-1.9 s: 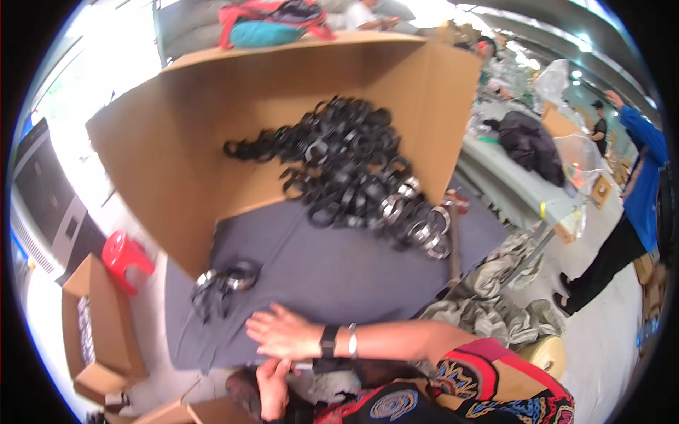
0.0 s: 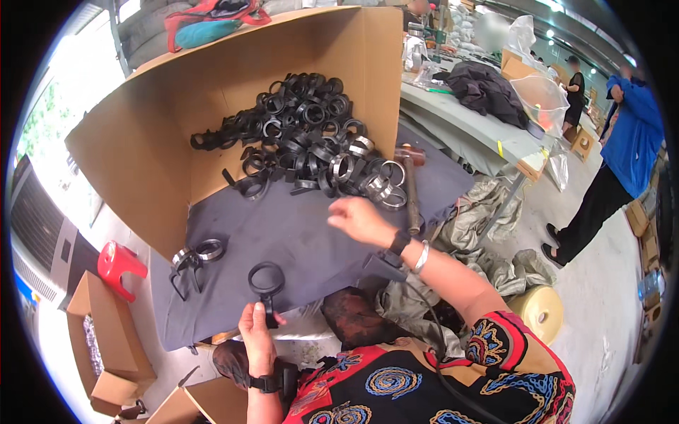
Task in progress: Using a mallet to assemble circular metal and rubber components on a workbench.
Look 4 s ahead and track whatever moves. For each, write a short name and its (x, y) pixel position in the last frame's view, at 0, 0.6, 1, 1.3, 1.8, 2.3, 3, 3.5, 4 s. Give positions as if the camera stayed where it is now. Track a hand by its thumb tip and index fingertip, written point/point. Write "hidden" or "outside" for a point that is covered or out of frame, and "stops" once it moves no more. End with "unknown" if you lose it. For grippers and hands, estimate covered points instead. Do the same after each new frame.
black ring with handle: (266, 280) (264, 292) (258, 292) (247, 273) (236, 272) (241, 293) (258, 298) (251, 313) hidden
silver metal ring: hidden (333, 198) (295, 258) (274, 288) (266, 292) (280, 262) (261, 290) hidden hidden
silver metal ring: hidden (334, 194) (297, 251) (274, 283) (325, 221) stops
left hand: (261, 302)/(271, 312) (260, 315)/(271, 323) (261, 316)/(266, 320) (269, 298)/(263, 298) (253, 307)/(247, 304) (245, 318)/(249, 320) (258, 322)/(270, 332) (258, 325)/(268, 333) (259, 327)/(267, 327)
right hand: (331, 222)/(331, 211) (352, 214)/(350, 209) (316, 266)/(315, 262) (295, 296)/(293, 291) (324, 238)/(323, 231) (302, 270)/(294, 266) (285, 291)/(256, 269) (270, 308)/(247, 304) (244, 321)/(232, 301)

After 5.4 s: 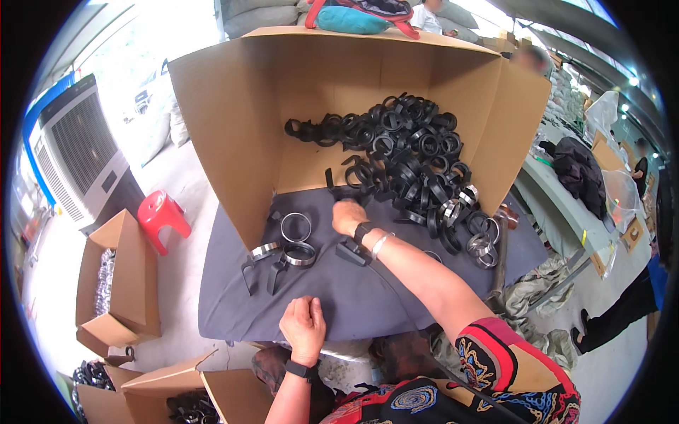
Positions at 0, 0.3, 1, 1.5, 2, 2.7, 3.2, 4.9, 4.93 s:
silver metal ring: (431, 260) (431, 260) (431, 260) (429, 263) (428, 266) (405, 274) (343, 317) hidden hidden
black ring with handle: (346, 195) (320, 202) stops
black ring with handle: hidden hidden hidden (361, 248) (344, 315) (345, 313) (342, 321) hidden hidden
left hand: (315, 299)/(312, 302) (317, 301)/(313, 304) (316, 300)/(313, 303) (290, 288)/(296, 277) (321, 332)/(325, 347) (332, 336)/(334, 347) (334, 337)/(337, 347) (328, 343)/(331, 351) (328, 343)/(332, 352)
right hand: (338, 218)/(338, 214) (337, 194)/(336, 188) (372, 196)/(372, 194) (383, 264)/(372, 268) (415, 279)/(416, 274) (403, 291)/(404, 258) (357, 329)/(329, 303) (307, 327)/(305, 298) (306, 327)/(304, 299)

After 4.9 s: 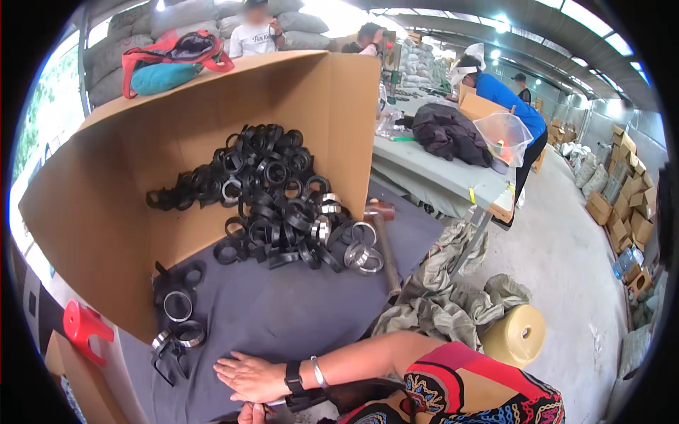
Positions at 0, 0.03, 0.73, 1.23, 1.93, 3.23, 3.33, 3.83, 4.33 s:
silver metal ring: hidden hidden (234, 333) (192, 306) stops
black ring with handle: hidden hidden (230, 331) (192, 307) stops
black ring with handle: (226, 252) (226, 252) (226, 252) (217, 257) (234, 324) (241, 355) (244, 356) (242, 358) (225, 368)
silver metal ring: hidden hidden hidden hidden hidden (298, 355) (293, 366) (271, 374) (263, 382)
silver metal ring: hidden hidden hidden hidden hidden (296, 354) (291, 365) (270, 374) (314, 303)
left hand: (260, 405)/(267, 410) (260, 405)/(268, 411) (205, 380)/(226, 375) (227, 366)/(230, 371) (250, 364)/(246, 353) (263, 378)/(258, 374) (264, 379)/(256, 371) (273, 383)/(263, 384) (248, 395)/(242, 395)
right hand: (236, 397)/(221, 372) (236, 398)/(221, 373) (239, 351)/(219, 323) (217, 271)/(216, 265) (255, 315)/(249, 320) (313, 337)/(312, 341) (305, 344)/(304, 350) (284, 386)/(282, 377) (315, 316)/(318, 309)

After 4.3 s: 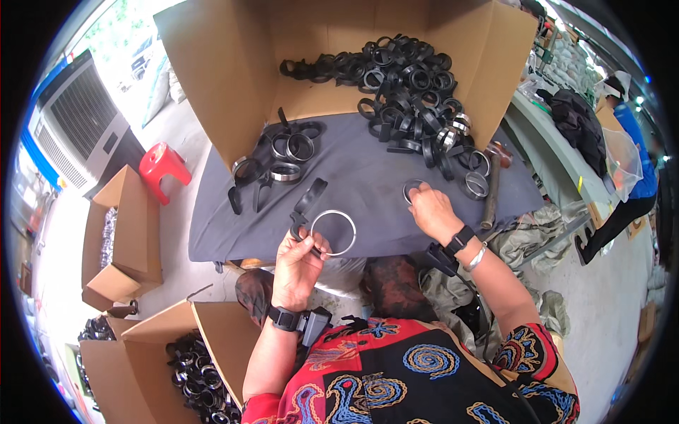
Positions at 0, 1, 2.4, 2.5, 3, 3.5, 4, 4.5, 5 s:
black ring with handle: (311, 197) (310, 227) (311, 233) (308, 234) (304, 235) (309, 195) (315, 159) (320, 128) (314, 135)
silver metal ring: (333, 233) hidden (316, 227) (310, 230) (304, 232) (309, 193) (315, 159) (320, 130) (314, 135)
left hand: (312, 239)/(305, 237) (302, 252)/(303, 268) (304, 259)/(309, 270) (304, 259)/(310, 269) (306, 258)/(312, 269) (312, 264)/(318, 275) (301, 259)/(306, 267) (298, 219)/(295, 222) (304, 220)/(300, 223)
right hand: (408, 206)/(414, 201) (359, 215)/(362, 204) (328, 247)/(321, 208) (321, 249)/(316, 212) (310, 251)/(310, 220) (293, 254)/(288, 229) (292, 252)/(280, 226) (311, 132)/(323, 126) (357, 121)/(360, 118)

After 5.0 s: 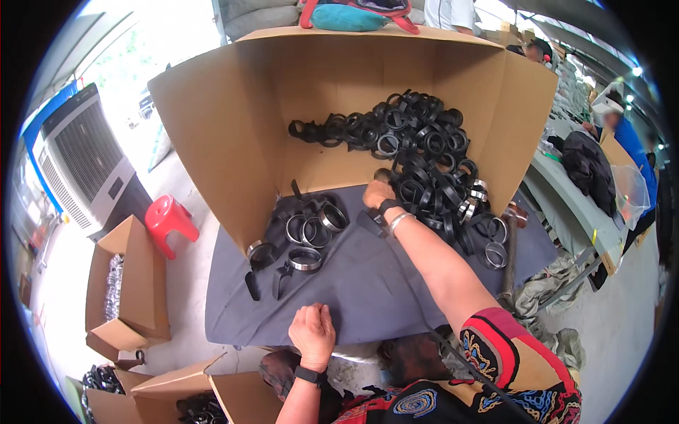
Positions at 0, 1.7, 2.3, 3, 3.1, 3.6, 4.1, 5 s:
silver metal ring: hidden (422, 279) (349, 330) (338, 334) (339, 333) (343, 327) (348, 321) (342, 212)
black ring with handle: (383, 177) (349, 323) (347, 331) (337, 338) (337, 337) (342, 331) (346, 325) (343, 211)
left hand: (324, 307)/(320, 310) (331, 340)/(336, 352) (336, 341)/(341, 355) (324, 346)/(330, 350) (327, 345)/(334, 345) (331, 345)/(336, 352) (310, 322)/(325, 328) (328, 308)/(325, 311)
right hand: (369, 192)/(371, 187) (409, 293)/(426, 265) (369, 328)/(335, 315) (345, 343)/(322, 324) (331, 345)/(315, 313) (307, 335)/(306, 306) (354, 330)/(333, 300) (370, 189)/(372, 180)

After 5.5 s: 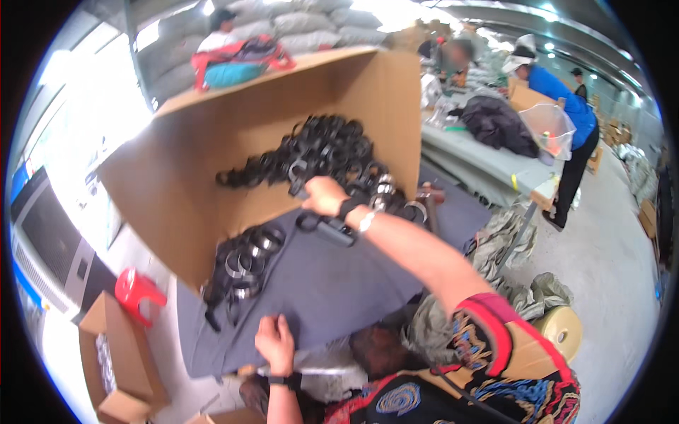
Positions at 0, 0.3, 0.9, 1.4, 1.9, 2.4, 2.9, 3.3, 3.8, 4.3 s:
black ring with handle: (298, 189) (291, 281) (300, 323) (299, 327) (301, 328) (301, 328) (301, 329) (302, 327) (300, 330) (299, 335)
silver metal ring: (415, 212) (415, 212) (403, 212) (392, 212) (350, 286) (351, 288) (322, 307) (328, 302) (298, 325) (293, 333)
left hand: (278, 320)/(276, 324) (289, 315)/(301, 316) (288, 343)/(298, 354) (292, 349)/(300, 359) (295, 353)/(303, 361) (296, 353)/(303, 361) (296, 353)/(304, 362) stops
right hand: (302, 206)/(307, 202) (309, 309)/(325, 304) (397, 219)/(402, 216) (393, 213)/(393, 215) (360, 274)/(355, 277) (362, 294)/(345, 271) (342, 306)/(313, 295) (340, 316)/(326, 286) (321, 327)/(290, 314) (309, 340)/(285, 323)

